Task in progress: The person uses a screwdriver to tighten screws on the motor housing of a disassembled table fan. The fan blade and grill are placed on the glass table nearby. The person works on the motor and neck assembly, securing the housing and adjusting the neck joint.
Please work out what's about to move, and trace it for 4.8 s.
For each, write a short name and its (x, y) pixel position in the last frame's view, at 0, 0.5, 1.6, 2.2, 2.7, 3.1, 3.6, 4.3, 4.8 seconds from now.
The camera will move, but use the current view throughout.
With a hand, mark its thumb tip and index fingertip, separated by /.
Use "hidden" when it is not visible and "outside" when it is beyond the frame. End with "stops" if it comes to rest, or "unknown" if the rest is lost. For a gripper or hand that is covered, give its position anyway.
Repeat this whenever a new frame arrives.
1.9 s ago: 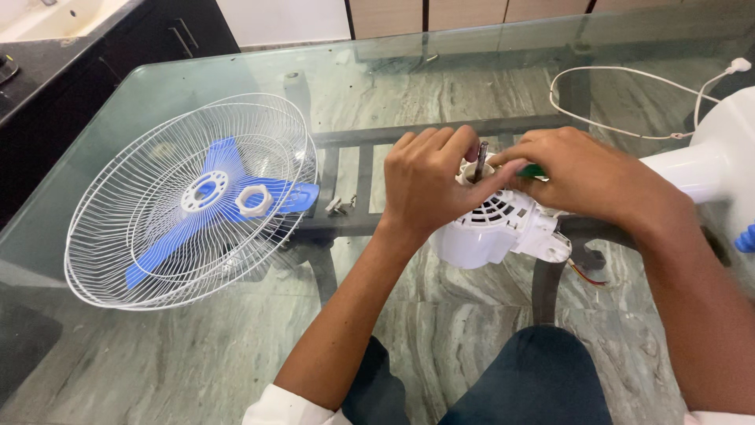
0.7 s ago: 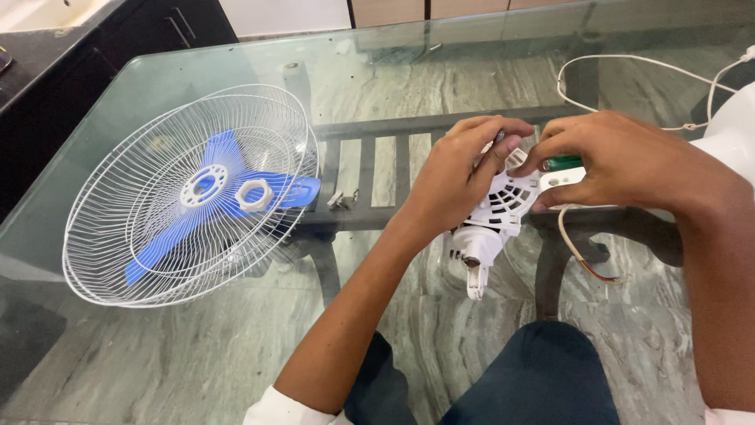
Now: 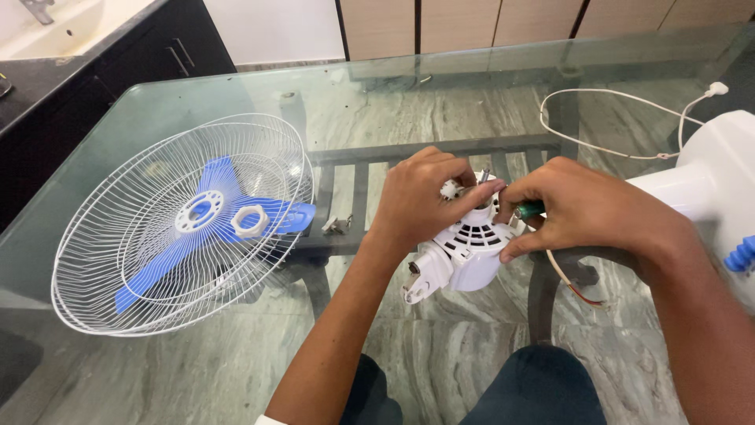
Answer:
white fan motor housing: (472, 242) (471, 244) (454, 240) (455, 241) (452, 241) (456, 242) (470, 250) (474, 237) (504, 234)
green-handled screwdriver: (531, 209) (542, 202) (518, 213) (521, 215) (517, 217) (538, 209) (598, 181) (621, 192) (588, 215)
small metal screw: hidden hidden hidden hidden hidden hidden (499, 167) (534, 201) hidden
left hand: (497, 187)/(466, 190) (494, 188)/(464, 192) (365, 184)/(363, 182) (356, 229)/(350, 214) (353, 235)/(358, 216) (340, 230)/(346, 210) (494, 152)/(478, 122) (464, 272)/(497, 177) (480, 268)/(528, 208)
right hand: (500, 263)/(501, 222) (515, 255)/(500, 223) (487, 261)/(490, 231) (493, 265)/(491, 234) (486, 267)/(484, 230) (496, 243)/(490, 213) (510, 201)/(511, 171) (549, 212)/(541, 194) (553, 245)/(536, 226)

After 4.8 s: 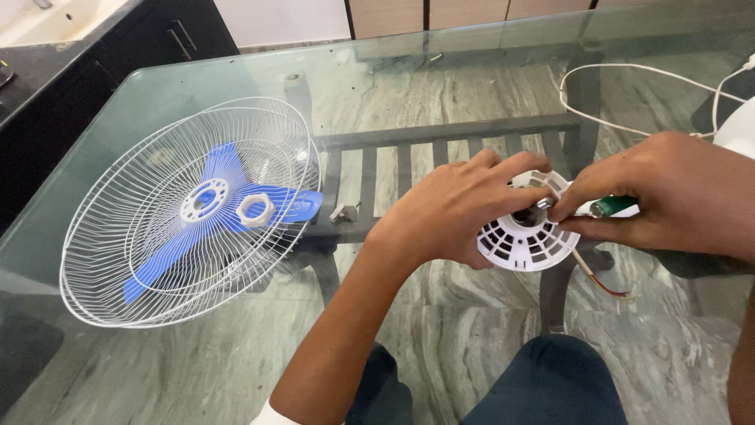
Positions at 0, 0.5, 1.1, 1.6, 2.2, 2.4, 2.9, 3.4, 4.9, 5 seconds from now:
white fan motor housing: (523, 227) (534, 220) (534, 224) (507, 219) stops
green-handled screwdriver: (615, 205) (614, 197) (615, 194) (580, 210) (564, 202) (562, 202) (567, 198) (574, 155) (547, 158) (548, 157)
left hand: (494, 261)/(549, 198) (488, 245)/(559, 195) (492, 248)/(553, 195) (492, 250)/(515, 162) (493, 255)/(520, 162) (493, 254)/(520, 160) (492, 254)/(518, 160) (493, 250)/(520, 155) (493, 250)/(513, 161) (495, 253)/(515, 159)
right hand: (574, 238)/(556, 216) (579, 227)/(564, 208) (578, 225)/(566, 206) (558, 233)/(522, 211) (550, 223)/(518, 201) (549, 221)/(518, 200) (551, 221)/(519, 202) (559, 166)/(543, 134) (543, 163)/(543, 140) (544, 162)/(544, 138)

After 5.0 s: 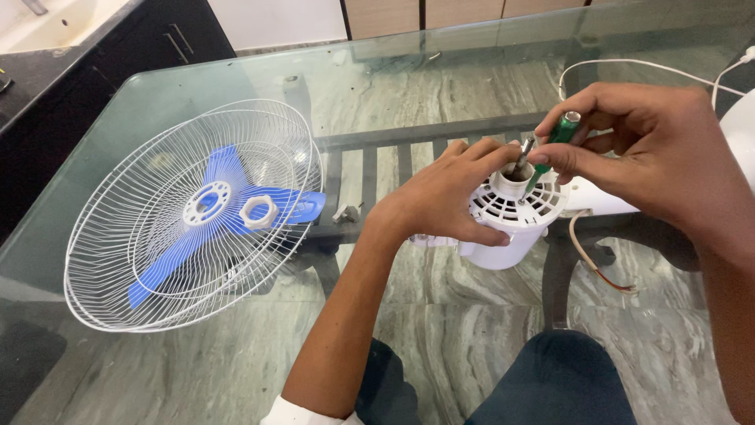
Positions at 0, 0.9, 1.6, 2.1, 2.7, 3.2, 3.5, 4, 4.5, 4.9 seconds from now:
left hand: (499, 248)/(517, 154) (549, 171)/(540, 123) (537, 177)/(545, 149) (553, 175)/(539, 156) (556, 181)/(553, 155) (552, 178)/(551, 154) (547, 179)/(558, 162) (569, 182)/(539, 160) (551, 178)/(553, 159) (554, 177)/(558, 157)
right hand: (547, 155)/(546, 131) (546, 156)/(525, 111) (555, 141)/(542, 111) (548, 150)/(552, 108) (556, 143)/(565, 116) (562, 143)/(555, 107) (567, 130)/(557, 102) (549, 143)/(562, 118) (564, 139)/(553, 113) (563, 139)/(543, 120)

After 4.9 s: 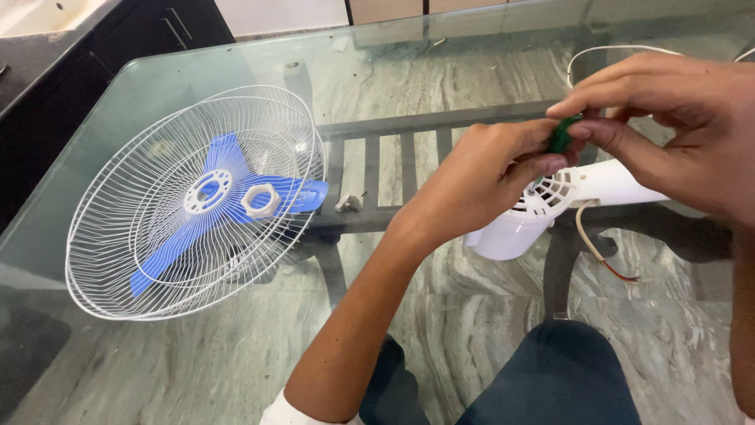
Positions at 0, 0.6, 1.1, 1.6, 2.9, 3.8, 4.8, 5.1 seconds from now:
green-handled screwdriver: (558, 141) (563, 148) (571, 140) (568, 148) (554, 133) (560, 133) (565, 127) (567, 126)
left hand: (565, 163)/(571, 142) (580, 163)/(561, 139) (571, 163)/(572, 139) (570, 171)/(572, 149) (562, 152)/(556, 134) (570, 153)/(569, 129) stops
right hand: (577, 123)/(557, 102) (569, 142)/(585, 114) (578, 140)/(580, 98) (580, 152)/(576, 123) (577, 118)/(565, 80) (567, 115)/(581, 90) (560, 125)/(581, 95) (560, 123)/(584, 99)

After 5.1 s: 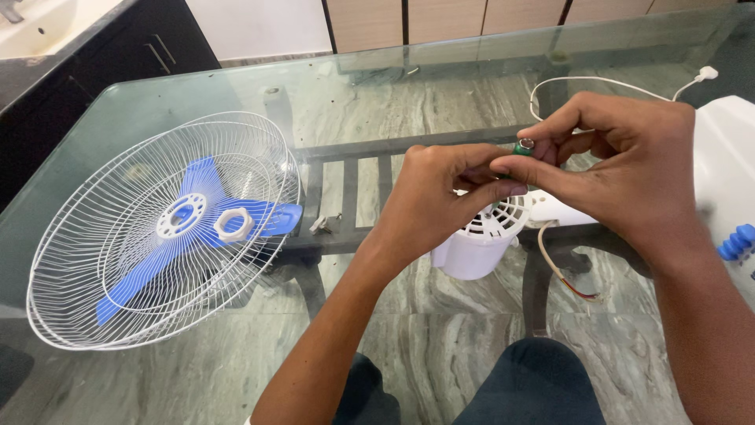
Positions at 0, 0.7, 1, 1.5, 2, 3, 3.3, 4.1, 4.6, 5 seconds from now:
green-handled screwdriver: (517, 161) (510, 164) (510, 163) (513, 166) (507, 169) (510, 171) (509, 170) (510, 176) (519, 173) (512, 174)
left hand: (515, 189)/(521, 160) (507, 189)/(515, 165) (511, 189)/(515, 167) (517, 187)/(518, 168) (512, 185)/(517, 169) (522, 190)/(514, 169) (511, 190)/(513, 173) (517, 192)/(516, 169) (523, 190)/(515, 169) (522, 190)/(509, 171)
right hand: (510, 157)/(530, 136) (501, 156)/(524, 142) (500, 158)/(526, 142) (510, 153)/(541, 138) (524, 161)/(508, 135) (507, 162)/(514, 138) (500, 170)/(505, 140) (517, 160)/(516, 146) (512, 150)/(529, 138) (514, 158)/(522, 137)

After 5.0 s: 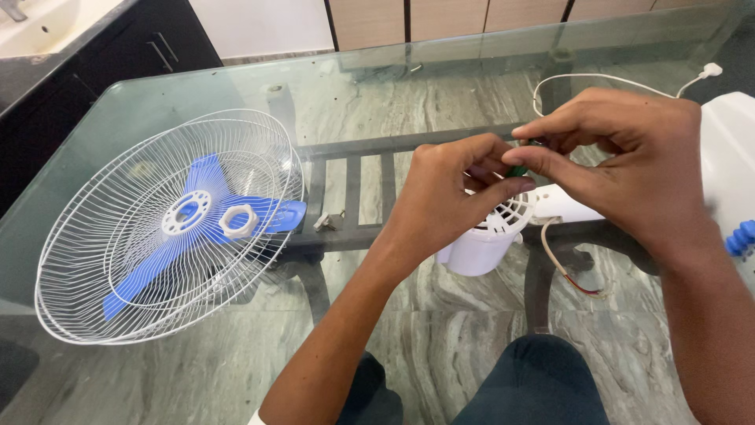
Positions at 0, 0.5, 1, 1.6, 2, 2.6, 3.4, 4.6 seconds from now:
green-handled screwdriver: (519, 169) (517, 170) (517, 170) (509, 183) (515, 173) (516, 172) (661, 145) (580, 171)
left hand: (529, 186)/(516, 167) (533, 184)/(516, 160) (537, 187)/(516, 164) (533, 194)/(501, 182) (528, 187)/(499, 175) (523, 188)/(502, 176) (409, 162)/(406, 151) (359, 221)/(352, 223)
right hand: (522, 154)/(530, 132) (523, 154)/(524, 134) (523, 154)/(524, 134) (521, 183)/(522, 159) (513, 160)/(520, 141) (508, 150)/(522, 132) (585, 111)/(580, 106) (524, 192)/(525, 171)

